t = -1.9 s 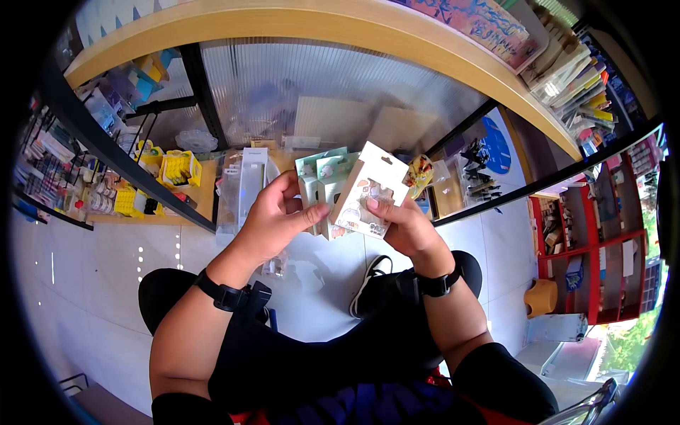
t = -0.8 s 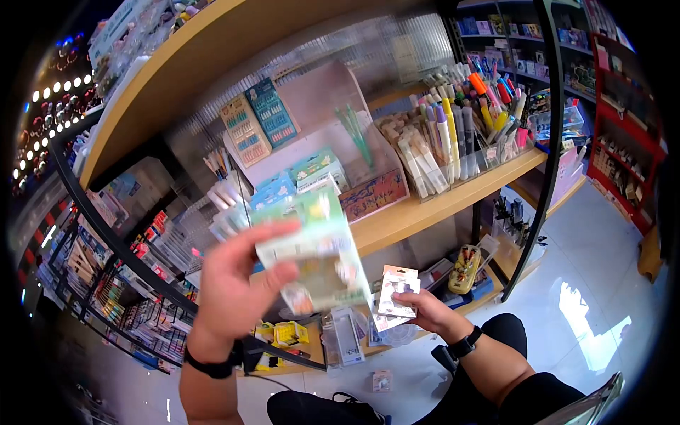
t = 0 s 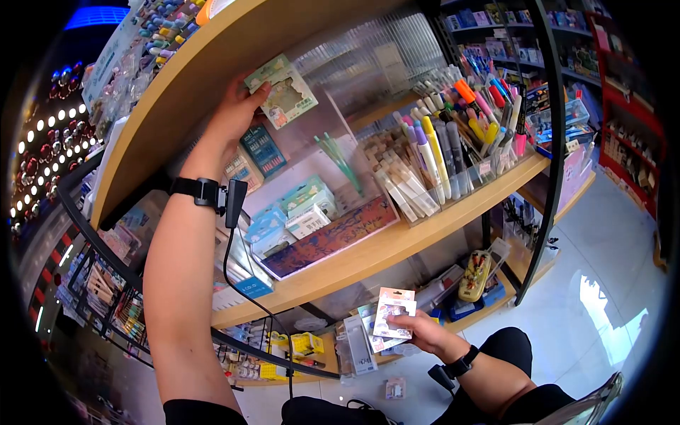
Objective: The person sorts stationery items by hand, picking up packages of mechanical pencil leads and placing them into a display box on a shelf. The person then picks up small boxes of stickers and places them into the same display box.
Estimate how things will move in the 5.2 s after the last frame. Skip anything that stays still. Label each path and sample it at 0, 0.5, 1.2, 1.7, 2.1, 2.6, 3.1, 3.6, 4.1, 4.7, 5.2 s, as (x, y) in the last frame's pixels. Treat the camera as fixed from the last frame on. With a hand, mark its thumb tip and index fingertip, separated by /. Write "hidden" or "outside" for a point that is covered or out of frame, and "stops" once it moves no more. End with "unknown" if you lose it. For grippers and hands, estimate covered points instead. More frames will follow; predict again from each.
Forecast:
green sticker box: (282, 92) (296, 109) (298, 124) (297, 125) (299, 134) (299, 134) (299, 134) (299, 134) (299, 134) hidden hidden
pair of green sticker boxes: (371, 328) (367, 327) (366, 327) (365, 327) (368, 329) (358, 329) (343, 338) (269, 104) (288, 101) (297, 123) (295, 126)
peach and white sticker box: (394, 313) (391, 311) (389, 312) (389, 312) (389, 311) (386, 319) (389, 329) (393, 315) hidden hidden (389, 317)
left hand: (269, 81)/(258, 72) (285, 100)/(272, 83) (285, 116)/(275, 96) (284, 117)/(280, 98) (281, 111)/(280, 89) (344, 320)/(338, 314) (335, 350)/(332, 324) (256, 108)/(240, 91) (279, 102)/(261, 81) (290, 124)/(289, 88) (285, 126)/(287, 90)
right hand: (391, 317)/(383, 313) (386, 315)/(380, 309) (384, 315)/(378, 310) (385, 314)/(379, 308) (385, 315)/(379, 309) (384, 327)/(375, 318) (390, 336)/(375, 320) (395, 321)/(383, 306) unknown

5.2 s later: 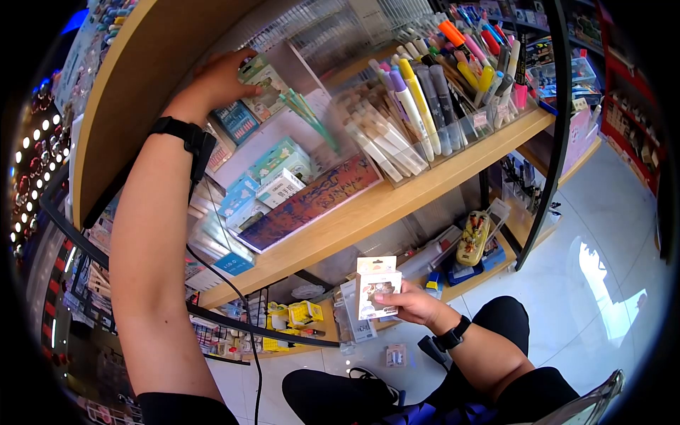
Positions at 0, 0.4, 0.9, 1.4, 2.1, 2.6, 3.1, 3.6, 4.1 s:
peach and white sticker box: (378, 288) (379, 288) (375, 297) (333, 324) (291, 335) (303, 328) (317, 329) (319, 330) (326, 336)
stack of pink sticker boxes: (395, 355) (395, 355) (395, 355) (395, 355) hidden hidden (372, 358) (372, 352) (376, 354)
left hand: (252, 88)/(252, 51) (239, 69)/(231, 41) (358, 328)/(346, 302) (328, 332)/(328, 313) (291, 347)/(299, 341) (301, 335)/(309, 329) (311, 330)/(317, 312) (322, 339)/(328, 324) (352, 379)/(338, 334)
right hand: (377, 294)/(364, 283) (377, 293)/(365, 283) (373, 294)/(363, 291) (355, 345)/(355, 334) (393, 357)/(389, 344) (398, 362)/(400, 351) (371, 357)/(374, 345) (370, 349)/(374, 336) (375, 348)/(381, 340)

